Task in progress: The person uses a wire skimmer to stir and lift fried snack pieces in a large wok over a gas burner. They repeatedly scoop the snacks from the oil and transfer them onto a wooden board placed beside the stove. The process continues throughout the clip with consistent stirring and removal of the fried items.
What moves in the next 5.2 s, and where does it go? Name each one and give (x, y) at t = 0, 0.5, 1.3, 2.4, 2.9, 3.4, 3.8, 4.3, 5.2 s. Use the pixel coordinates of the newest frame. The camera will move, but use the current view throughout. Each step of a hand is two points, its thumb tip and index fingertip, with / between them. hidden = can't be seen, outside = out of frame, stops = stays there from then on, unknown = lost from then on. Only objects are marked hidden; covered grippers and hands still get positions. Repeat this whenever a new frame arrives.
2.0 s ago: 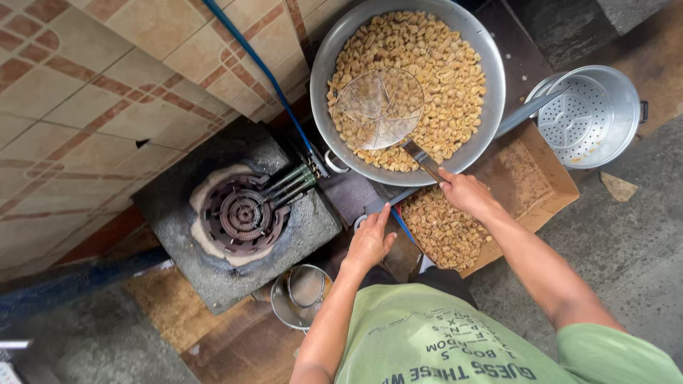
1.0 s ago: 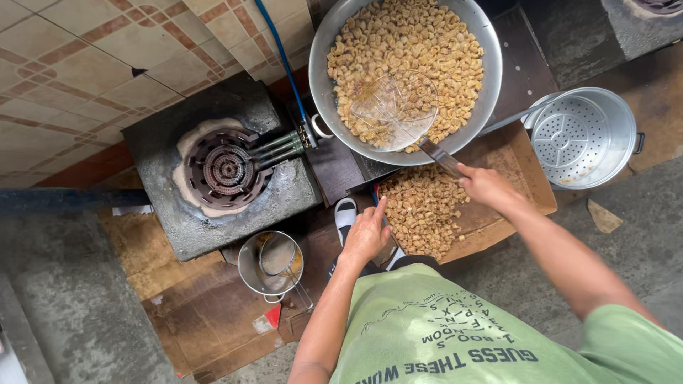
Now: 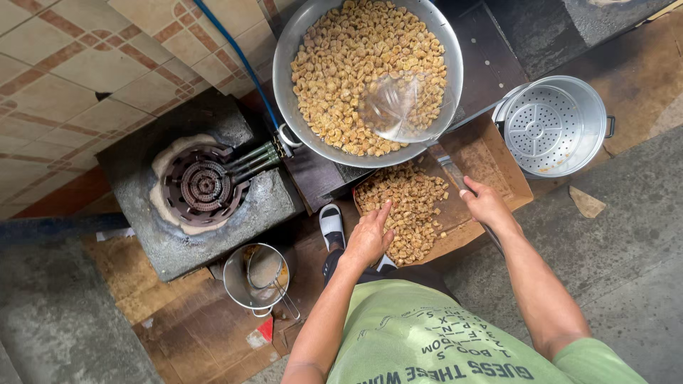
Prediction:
long-handled wire skimmer: (409, 117) (404, 62) (368, 77) (399, 119) (417, 114) (431, 106) (414, 64) (401, 59) (341, 76)
left hand: (392, 233)/(386, 202) (366, 205)/(370, 171) (358, 193)/(357, 159) (416, 236)/(404, 203) (469, 225)/(442, 198) (498, 209)/(473, 180) (521, 180)/(490, 156) (539, 159)/(505, 140) (496, 119)/(457, 110)
right hand: (455, 191)/(459, 177) (435, 144)/(440, 135) (404, 144)/(409, 134) (477, 160)/(469, 143) (501, 137)/(486, 123) (507, 132)/(495, 116) (482, 107)/(473, 95) (466, 79)/(455, 71) (414, 77)/(404, 73)

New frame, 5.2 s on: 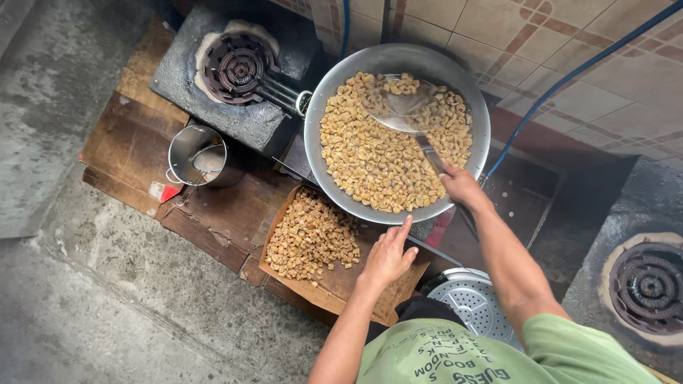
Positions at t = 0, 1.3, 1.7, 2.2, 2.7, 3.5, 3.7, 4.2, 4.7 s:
long-handled wire skimmer: (407, 113) (360, 156) (367, 166) (395, 176) (424, 146) (381, 130) (380, 138) (372, 163) (391, 173)
left hand: (416, 253)/(408, 217) (360, 280)/(358, 244) (364, 282)/(363, 245) (372, 285)/(374, 248) (388, 269)/(393, 233) (399, 259)/(395, 223) (391, 261)/(386, 224) (367, 271)/(363, 234) (369, 276)/(367, 239)
right hand: (438, 177)/(441, 167) (404, 220)/(407, 206) (412, 234)/(415, 219) (434, 248)/(442, 230) (442, 225)/(453, 214) (419, 196)/(422, 184) (420, 204)/(424, 190) (417, 226)/(420, 210) (433, 239)/(437, 224)

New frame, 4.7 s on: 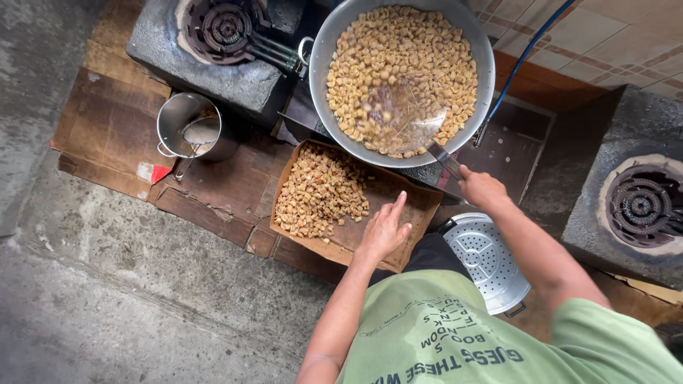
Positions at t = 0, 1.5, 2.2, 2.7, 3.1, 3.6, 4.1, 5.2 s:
long-handled wire skimmer: (411, 124) (443, 69) (412, 91) (442, 38) (417, 32) (418, 78) (408, 91) (439, 90)
left hand: (408, 225)/(402, 190) (438, 224)/(426, 190) (431, 234)/(416, 198) (450, 206)/(433, 174) (454, 207)/(435, 175) (431, 226)/(414, 193) (437, 239)/(419, 205) (429, 219)/(417, 189)
right hand: (461, 184)/(461, 170) (477, 141)/(485, 132) (464, 167)/(467, 169) (511, 101)/(521, 95) (490, 70)/(488, 66) (510, 132)/(519, 124) (465, 146)/(471, 145) (421, 174)/(427, 173)

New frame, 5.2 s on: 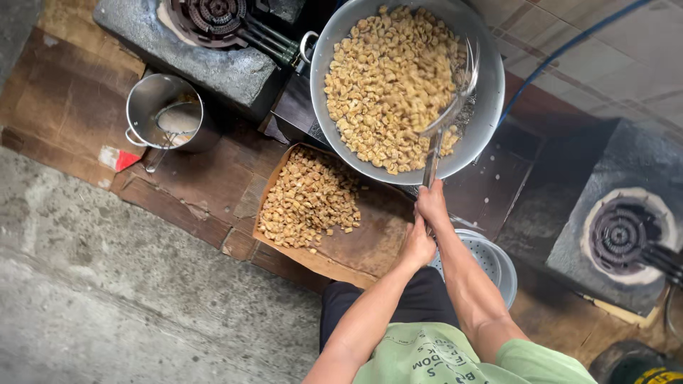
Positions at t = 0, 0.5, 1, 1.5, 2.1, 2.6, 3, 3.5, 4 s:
long-handled wire skimmer: (449, 105) (415, 76) (440, 94) (485, 122) (447, 102) (431, 99) (465, 108) (452, 156) (433, 100)
left hand: (429, 237)/(418, 205) (409, 225)/(390, 191) (434, 222)/(421, 197) (439, 248)/(434, 225) (355, 215)/(369, 186) (351, 210)/(356, 173) (366, 234)/(380, 207) (334, 223)/(351, 204) (297, 158)/(320, 137)
right hand: (422, 189)/(428, 187) (396, 173)/(398, 177) (417, 177)/(424, 181) (437, 204)/(447, 206) (379, 174)/(387, 180) (368, 164)/(367, 170) (392, 189)/(400, 196) (366, 194)/(371, 201) (345, 138)/(348, 149)

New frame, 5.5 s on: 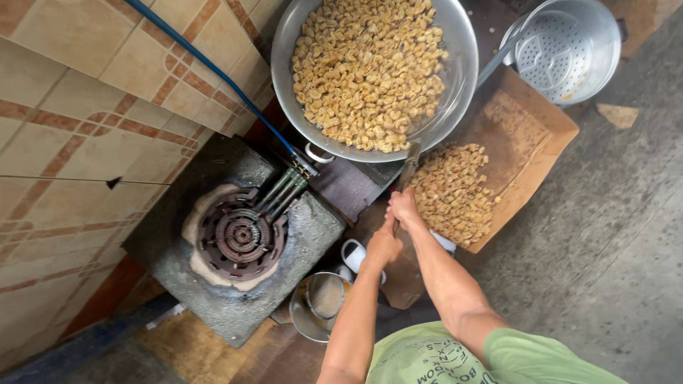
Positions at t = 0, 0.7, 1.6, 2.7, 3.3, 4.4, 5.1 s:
long-handled wire skimmer: (432, 117) (360, 89) (416, 108) (427, 136) (431, 136) (439, 129) (446, 130)
left hand: (394, 242)/(392, 212) (365, 248)/(350, 213) (406, 277)/(391, 241) (433, 274)/(423, 246) (423, 284)/(412, 259) (475, 270)/(456, 247) (488, 266)/(475, 245)
right hand: (396, 195)/(401, 195) (353, 193)/(360, 196) (394, 216)/(397, 219) (466, 244)/(470, 228) (474, 233)/(485, 220) (504, 205)/(504, 185) (514, 207)/(510, 181)

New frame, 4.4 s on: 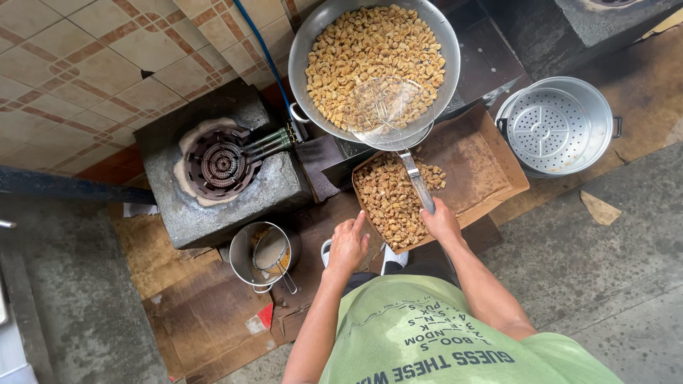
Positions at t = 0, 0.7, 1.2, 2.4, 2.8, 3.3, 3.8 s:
long-handled wire skimmer: (396, 126) (401, 129) (401, 128) (399, 133) (385, 112) (363, 98) (364, 98)
left hand: (367, 236)/(361, 212) (380, 239)/(378, 219) (381, 240)/(379, 219) (385, 239)/(379, 213) (383, 233)/(376, 206) (363, 204)/(357, 176) (353, 194)/(348, 164)
right hand: (423, 208)/(433, 196) (430, 213)/(438, 194) (428, 210)/(436, 193) (428, 210)/(434, 196) (424, 185)/(426, 173) (412, 150)/(412, 142) (422, 150)/(421, 140)

